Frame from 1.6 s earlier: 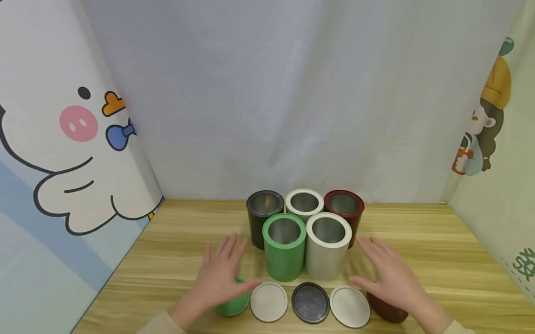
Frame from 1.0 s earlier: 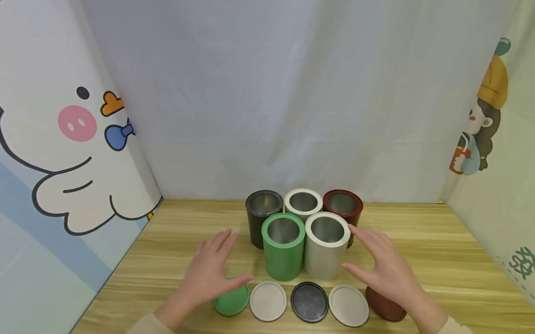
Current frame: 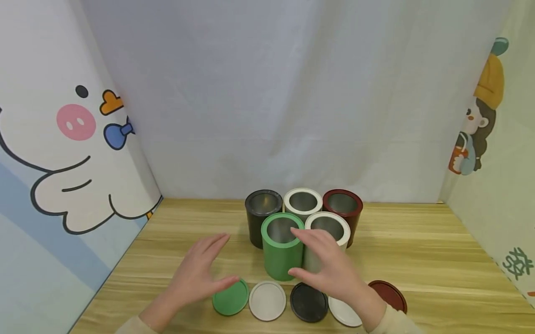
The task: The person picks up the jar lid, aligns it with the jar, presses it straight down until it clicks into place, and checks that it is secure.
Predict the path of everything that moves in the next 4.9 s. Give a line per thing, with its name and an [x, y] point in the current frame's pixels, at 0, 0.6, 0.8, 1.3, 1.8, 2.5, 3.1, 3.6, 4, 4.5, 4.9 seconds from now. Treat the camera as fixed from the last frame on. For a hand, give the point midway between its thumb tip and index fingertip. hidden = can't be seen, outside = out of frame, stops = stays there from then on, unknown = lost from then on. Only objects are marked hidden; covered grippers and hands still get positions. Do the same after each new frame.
green jar lid: [231, 297] [231, 297] [231, 297] [231, 297] [231, 297] [231, 297] [230, 296] [231, 295] [231, 295] [229, 289] [226, 276]
left hand: [233, 250] [231, 262] [231, 266] [226, 272] [224, 277] [226, 285] [227, 287] [227, 287] [227, 287] [225, 282] [221, 269]
right hand: [285, 246] [262, 264] [255, 270] [245, 277] [243, 281] [240, 286] [238, 288] [237, 289] [237, 288] [236, 281] [233, 268]

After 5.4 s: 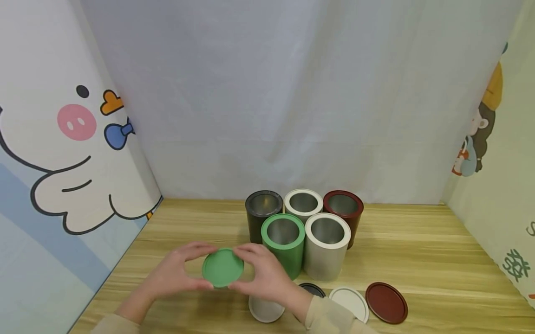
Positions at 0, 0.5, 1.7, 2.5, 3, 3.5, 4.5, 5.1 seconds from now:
green jar lid: [223, 267] [221, 260] [254, 245] [273, 236] [277, 229] [282, 229] stops
left hand: [218, 261] [216, 255] [248, 242] [263, 233] [267, 227] stops
right hand: [231, 261] [229, 253] [260, 239] [277, 233] [281, 226] [286, 225] stops

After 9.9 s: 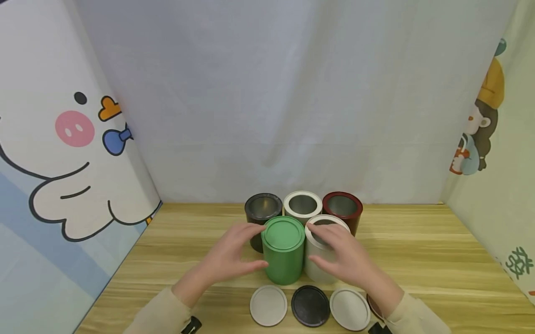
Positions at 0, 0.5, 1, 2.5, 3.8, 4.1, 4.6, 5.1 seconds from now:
left hand: [263, 241] [259, 249] [257, 264] [261, 291] [260, 295] stops
right hand: [303, 236] [301, 246] [294, 267] [278, 292] [275, 297] stops

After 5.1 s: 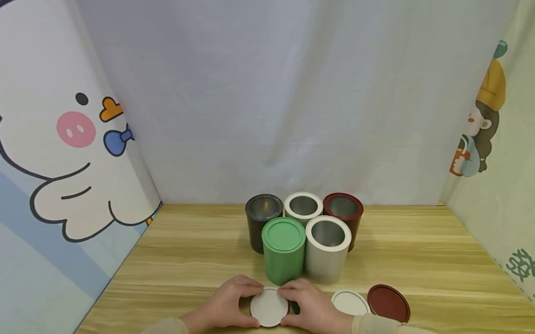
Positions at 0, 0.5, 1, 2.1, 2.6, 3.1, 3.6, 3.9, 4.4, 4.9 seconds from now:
off-white jar lid: [269, 307] [272, 302] [272, 295] [272, 277] [277, 269] [286, 264] [300, 256] [308, 251] [319, 243] [324, 238]
left hand: [261, 298] [262, 293] [262, 287] [261, 271] [265, 264] [273, 260] [286, 251] [294, 246] [303, 239] [309, 233]

